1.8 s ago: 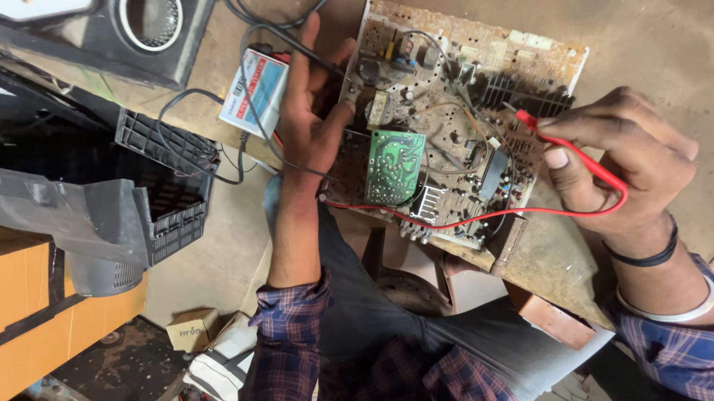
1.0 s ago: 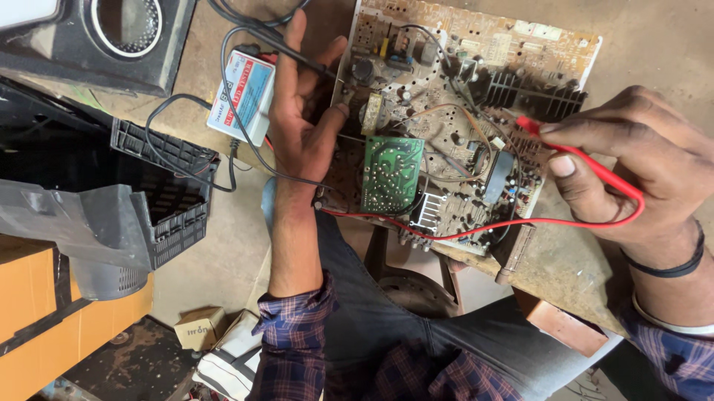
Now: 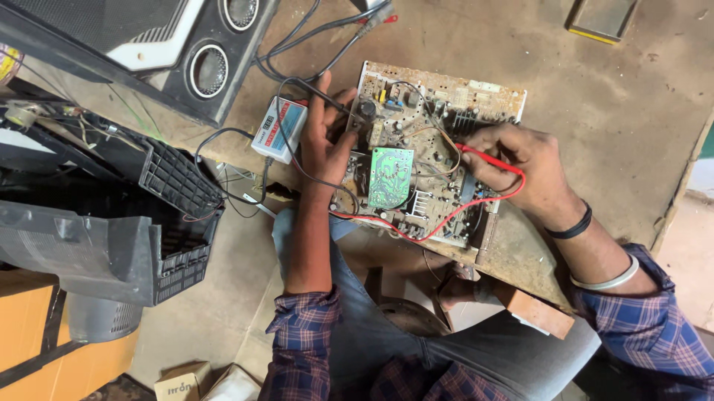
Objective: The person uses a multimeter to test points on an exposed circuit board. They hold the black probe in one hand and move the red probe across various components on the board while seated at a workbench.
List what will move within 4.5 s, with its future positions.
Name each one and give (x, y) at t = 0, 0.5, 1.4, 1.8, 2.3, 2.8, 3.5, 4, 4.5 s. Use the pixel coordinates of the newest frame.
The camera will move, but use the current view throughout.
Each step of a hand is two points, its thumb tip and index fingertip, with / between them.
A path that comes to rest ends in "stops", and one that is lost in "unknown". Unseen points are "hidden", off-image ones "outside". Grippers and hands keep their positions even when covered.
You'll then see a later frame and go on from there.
red multimeter probe: (486, 158) (487, 165) (496, 173) (491, 171) (486, 168) (474, 151) (464, 154) (507, 153) (499, 190)
right hand: (472, 159)/(475, 147) (476, 168)/(472, 157) (473, 170)/(474, 163) (472, 166)/(476, 162) (463, 164)/(471, 160) (457, 164)/(446, 144) (456, 169)/(450, 155) (501, 151)/(477, 136) (475, 199)/(456, 186)

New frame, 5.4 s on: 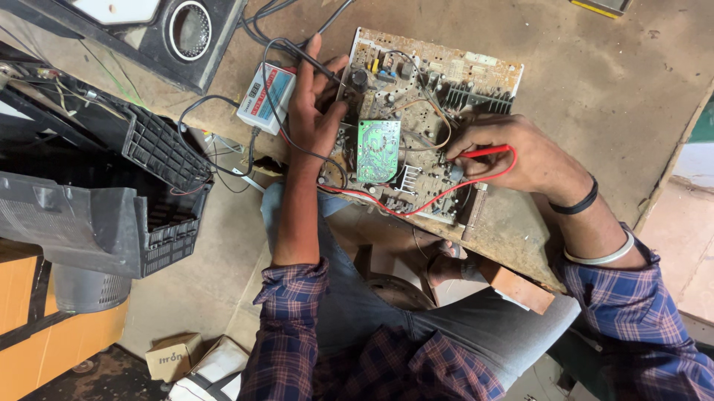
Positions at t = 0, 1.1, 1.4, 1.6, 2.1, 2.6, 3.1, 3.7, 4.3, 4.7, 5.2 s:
red multimeter probe: (484, 151) (480, 151) (484, 149) (481, 149) (483, 143) (482, 145) (479, 142) (476, 145) (475, 145) (473, 147) (467, 149)
right hand: (466, 171)/(452, 154) (463, 166)/(450, 151) (466, 163)/(452, 150) (464, 161)/(451, 148) (463, 156)/(452, 144) (463, 156)/(451, 145) (460, 154)/(451, 142) (460, 158)/(447, 146) (459, 158)/(447, 145) (457, 158)/(445, 146) (451, 161)/(442, 147)

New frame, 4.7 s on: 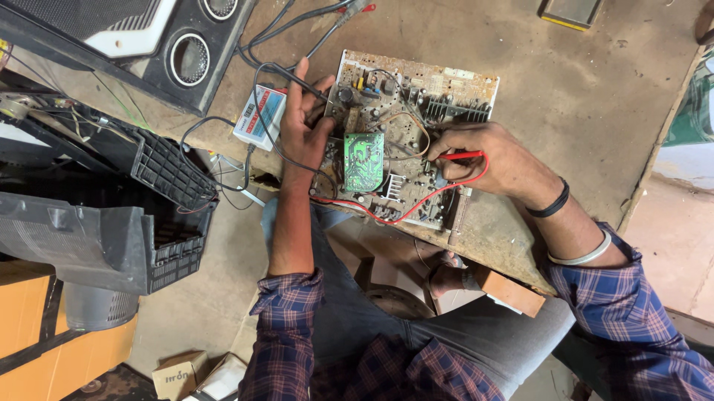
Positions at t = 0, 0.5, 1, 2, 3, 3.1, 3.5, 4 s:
red multimeter probe: (461, 156) (455, 158) (454, 156) (471, 130) (459, 139) (457, 140) stops
right hand: (446, 167)/(434, 156) (441, 171)/(432, 157) (441, 169)/(430, 157) (456, 132)/(470, 122) (451, 148)/(444, 133) (447, 151)/(443, 135) (442, 148)/(440, 136) (450, 152)/(440, 138)

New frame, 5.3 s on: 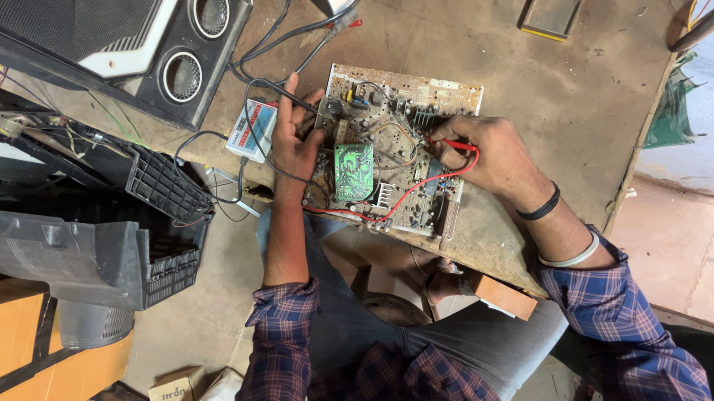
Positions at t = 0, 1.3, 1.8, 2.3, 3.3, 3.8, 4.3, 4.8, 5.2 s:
red multimeter probe: (456, 145) (459, 143) (464, 147) (459, 157) (460, 127) (444, 157) (438, 166) stops
right hand: (443, 152)/(439, 138) (442, 152)/(444, 138) (447, 155)/(446, 146) (442, 169)/(435, 158) (451, 136)/(448, 120) (447, 175)/(436, 169) (440, 186)/(428, 180) (432, 187)/(424, 179) (432, 186)/(424, 182)

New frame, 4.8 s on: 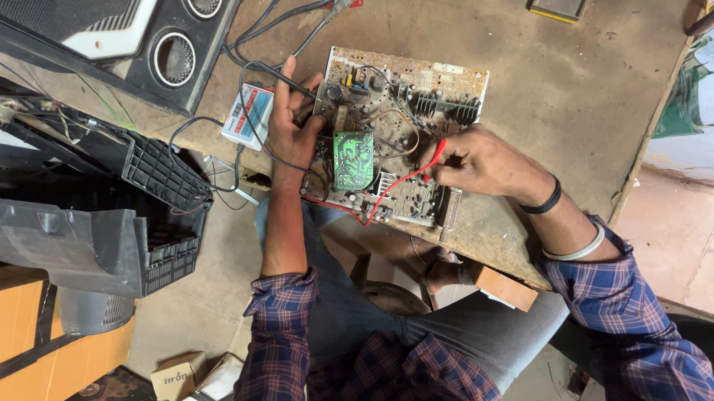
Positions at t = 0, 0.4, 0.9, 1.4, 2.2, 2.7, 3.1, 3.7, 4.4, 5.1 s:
right hand: (433, 176)/(426, 168) (433, 175)/(425, 170) (434, 177)/(434, 168) (439, 176)/(430, 170) (434, 178)/(425, 171) (432, 181)/(424, 173) (433, 176)/(426, 165) (438, 172)/(430, 163) (427, 177)/(419, 170) (442, 163)/(428, 158)

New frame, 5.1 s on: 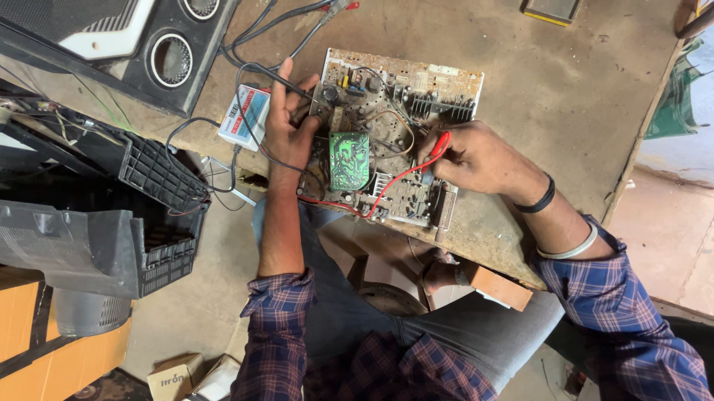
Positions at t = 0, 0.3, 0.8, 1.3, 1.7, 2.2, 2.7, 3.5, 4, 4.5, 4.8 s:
red multimeter probe: (440, 146) (437, 146) (436, 147) (435, 146) (435, 145) (432, 148) (430, 147) (442, 157) (459, 150) (455, 118) (475, 131)
right hand: (438, 164)/(424, 159) (436, 166)/(423, 162) (434, 165)/(420, 160) (434, 162)/(421, 156) (431, 163)/(421, 155) (423, 165)/(418, 157) (425, 165)/(417, 156) (428, 181)/(419, 165) (440, 172)/(444, 166) (440, 122)/(437, 112) (452, 139)/(452, 135)

